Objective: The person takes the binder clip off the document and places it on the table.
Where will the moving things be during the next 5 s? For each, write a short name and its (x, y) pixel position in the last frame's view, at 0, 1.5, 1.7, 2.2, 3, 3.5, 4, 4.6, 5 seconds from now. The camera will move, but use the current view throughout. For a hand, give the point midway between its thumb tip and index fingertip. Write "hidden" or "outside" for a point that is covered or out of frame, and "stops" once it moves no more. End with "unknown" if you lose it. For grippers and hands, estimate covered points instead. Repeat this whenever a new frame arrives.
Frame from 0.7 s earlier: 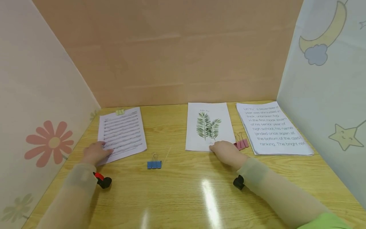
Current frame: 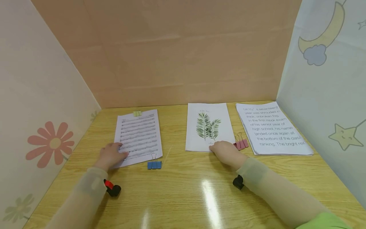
stack of sheet music: (138, 137) (155, 151) (158, 154) (159, 158) (159, 157) (155, 152) (160, 143) (182, 142) (192, 142)
yellow binder clip: (137, 113) (155, 122) (157, 124) (159, 127) (159, 126) (151, 118) (156, 107) (178, 103) (189, 102)
blue binder clip: (154, 165) (166, 186) (168, 191) (168, 196) stops
left hand: (126, 151) (141, 165) (143, 169) (145, 173) (144, 174) (144, 151) (150, 142) (163, 131) (168, 124)
right hand: (216, 153) (207, 141) (193, 133) (178, 128) (177, 123) (173, 115) (181, 108) (204, 105) (216, 104)

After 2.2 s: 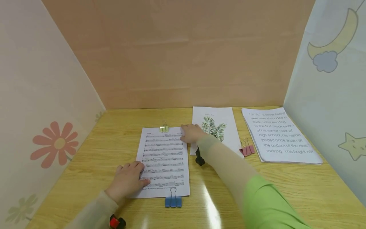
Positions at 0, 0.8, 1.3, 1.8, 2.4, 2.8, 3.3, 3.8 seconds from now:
stack of sheet music: (164, 161) (164, 160) (160, 155) (165, 146) (188, 146) (198, 146) (202, 148) (202, 148)
yellow binder clip: (164, 129) (164, 128) (156, 120) (161, 109) (184, 106) (196, 105) (201, 107) (201, 107)
left hand: (149, 177) (148, 178) (149, 154) (156, 145) (169, 134) (174, 127) (177, 118) (189, 105)
right hand: (183, 131) (182, 126) (179, 118) (188, 112) (212, 109) (224, 108) (229, 110) (229, 110)

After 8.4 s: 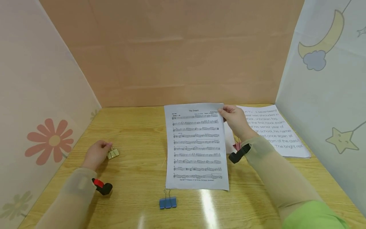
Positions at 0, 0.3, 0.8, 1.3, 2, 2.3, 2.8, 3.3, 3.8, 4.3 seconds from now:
stack of sheet music: (196, 146) (196, 146) (196, 145) (187, 146) (173, 147) (170, 148) (168, 146) (167, 140) (162, 131) (160, 126)
yellow binder clip: (113, 153) (116, 155) (122, 155) (129, 155) (129, 155) (129, 155) (129, 155) (129, 155) hidden hidden
blue binder clip: (168, 203) (168, 203) (168, 203) (168, 203) (168, 203) (168, 203) (168, 203) (168, 203) (170, 199) (172, 172)
left hand: (110, 147) (112, 146) (153, 149) (169, 173) (160, 187) (159, 186) (158, 180) (157, 169) (155, 159) (154, 151)
right hand: (221, 109) (220, 109) (218, 110) (208, 110) (193, 113) (187, 115) (188, 120) (187, 128) (192, 205) (197, 183)

